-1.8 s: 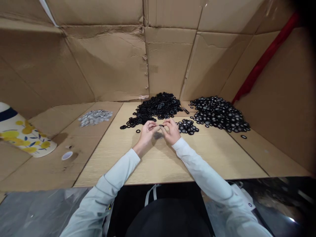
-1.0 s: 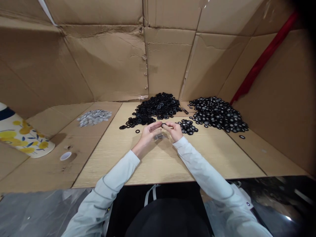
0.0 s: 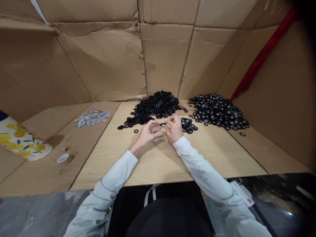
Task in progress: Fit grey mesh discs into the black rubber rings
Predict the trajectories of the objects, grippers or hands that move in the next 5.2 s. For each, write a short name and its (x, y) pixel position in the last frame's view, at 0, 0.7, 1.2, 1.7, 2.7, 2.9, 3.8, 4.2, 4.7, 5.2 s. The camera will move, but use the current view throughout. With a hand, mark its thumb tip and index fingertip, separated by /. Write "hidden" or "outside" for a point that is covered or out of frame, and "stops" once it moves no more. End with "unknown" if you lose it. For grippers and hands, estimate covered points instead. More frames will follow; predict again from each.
left hand: (163, 133)/(159, 125) (160, 128)/(158, 123) (161, 130)/(157, 127) (159, 126)/(146, 125) (160, 129)/(157, 124) (159, 126)/(154, 124) (159, 126)/(155, 123) (162, 130)/(159, 126) stops

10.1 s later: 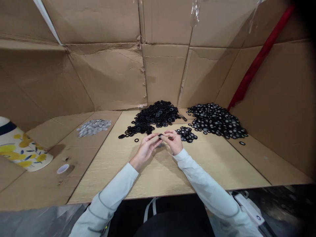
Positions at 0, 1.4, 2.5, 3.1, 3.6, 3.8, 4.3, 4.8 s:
right hand: (160, 136)/(161, 137) (160, 139)/(160, 140) (163, 140)/(159, 139) (160, 138)/(158, 138) stops

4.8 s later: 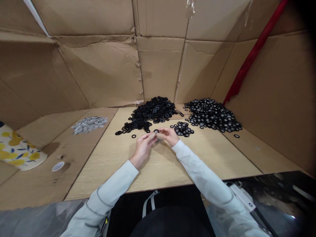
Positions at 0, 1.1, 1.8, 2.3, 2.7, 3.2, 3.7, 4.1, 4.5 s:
left hand: (156, 135)/(155, 133) (132, 133)/(134, 134) (153, 135)/(155, 131) (161, 145)/(159, 138) (159, 142)/(158, 139) (157, 140)/(156, 138) stops
right hand: (156, 135)/(156, 132) (175, 131)/(172, 134) (155, 135)/(156, 130) (158, 139)/(153, 135) (158, 138)/(155, 136) (155, 135)/(157, 134) stops

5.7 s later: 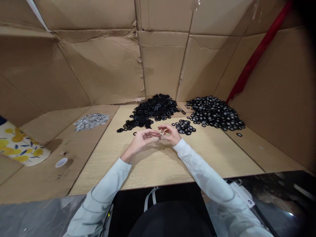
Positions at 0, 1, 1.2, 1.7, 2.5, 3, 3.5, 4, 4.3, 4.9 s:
black rubber ring: (135, 134) (135, 134) (135, 134) hidden hidden (148, 135) (155, 131) (154, 133) (157, 132) (157, 132)
grey mesh disc: (161, 134) (157, 133) (157, 133) (159, 135) (156, 135) (154, 135) (155, 133) (154, 133) (157, 133) (157, 133)
left hand: (159, 138)/(160, 134) (157, 138)/(155, 136) (157, 136)/(154, 134) (140, 136)/(142, 133) (139, 138)/(144, 135) (148, 135)/(149, 132) (156, 135)/(153, 130) (156, 134)/(154, 131) (158, 137)/(156, 131) (157, 134)/(149, 130)
right hand: (157, 137)/(158, 129) (158, 135)/(154, 134) (158, 135)/(154, 134) (163, 135)/(156, 136) (152, 139)/(151, 137) (151, 136)/(151, 135) (154, 132)/(155, 132) (155, 133)/(155, 130) (154, 133)/(156, 135) (156, 132)/(158, 133)

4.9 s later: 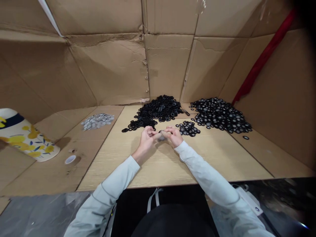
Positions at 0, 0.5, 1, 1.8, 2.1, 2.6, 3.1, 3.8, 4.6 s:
left hand: (162, 134)/(154, 130) (163, 136)/(160, 127) (160, 133)/(154, 133) (159, 131)/(156, 128) (161, 133)/(160, 128) (161, 133)/(156, 131) (161, 135)/(158, 131) (161, 133)/(157, 130) (161, 133)/(160, 129)

